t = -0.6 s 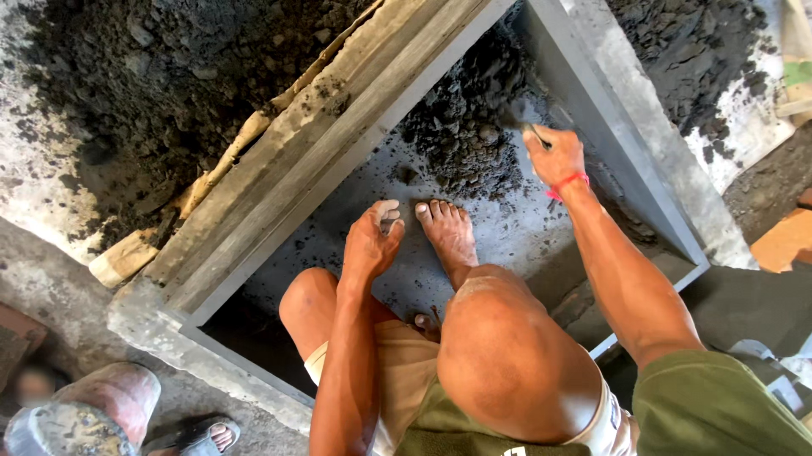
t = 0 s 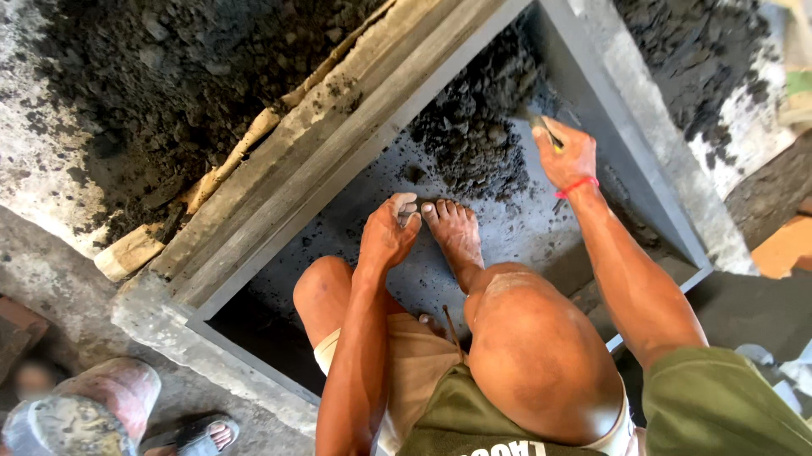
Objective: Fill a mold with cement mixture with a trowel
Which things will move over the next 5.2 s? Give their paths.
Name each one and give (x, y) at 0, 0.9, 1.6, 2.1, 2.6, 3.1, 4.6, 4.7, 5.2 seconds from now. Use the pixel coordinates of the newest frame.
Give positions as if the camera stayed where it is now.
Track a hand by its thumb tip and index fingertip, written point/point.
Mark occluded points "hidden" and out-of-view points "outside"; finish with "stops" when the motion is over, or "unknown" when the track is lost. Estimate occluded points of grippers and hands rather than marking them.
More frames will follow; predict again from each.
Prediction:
metal trowel with yellow handle: (533, 120) (424, 53) (573, 208) (506, 196) (452, 144) (491, 141) (177, 74) (215, 81) (575, 243)
left hand: (418, 217)/(412, 197) (397, 232)/(395, 204) (403, 234)/(396, 213) (396, 234)/(391, 213) (386, 227)/(381, 208) (387, 224)/(382, 206) (376, 233)/(361, 213) (373, 239)/(363, 218) (392, 241)/(384, 225)
right hand: (538, 132)/(544, 120) (470, 75)/(466, 51) (564, 249)/(571, 254) (487, 213)/(483, 223) (438, 148)/(435, 159) (476, 160)/(477, 174) (200, 98)/(200, 81) (217, 100)/(220, 86) (574, 256)/(570, 263)

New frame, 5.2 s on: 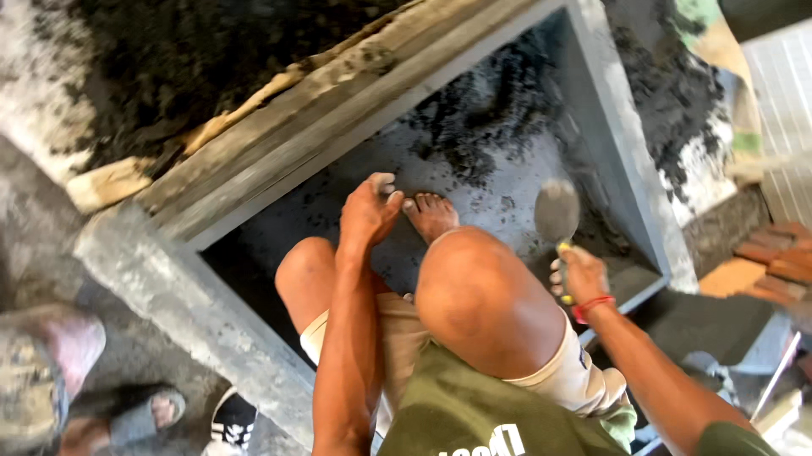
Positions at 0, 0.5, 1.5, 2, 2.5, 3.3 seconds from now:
metal trowel with yellow handle: (560, 236) (530, 163) (522, 114) (542, 178) (501, 165) (486, 144)
right hand: (558, 247)/(553, 255) (531, 173)/(522, 187) (523, 123)/(520, 139) (552, 206)/(558, 200) (512, 177)/(527, 180) (487, 153)/(504, 162)

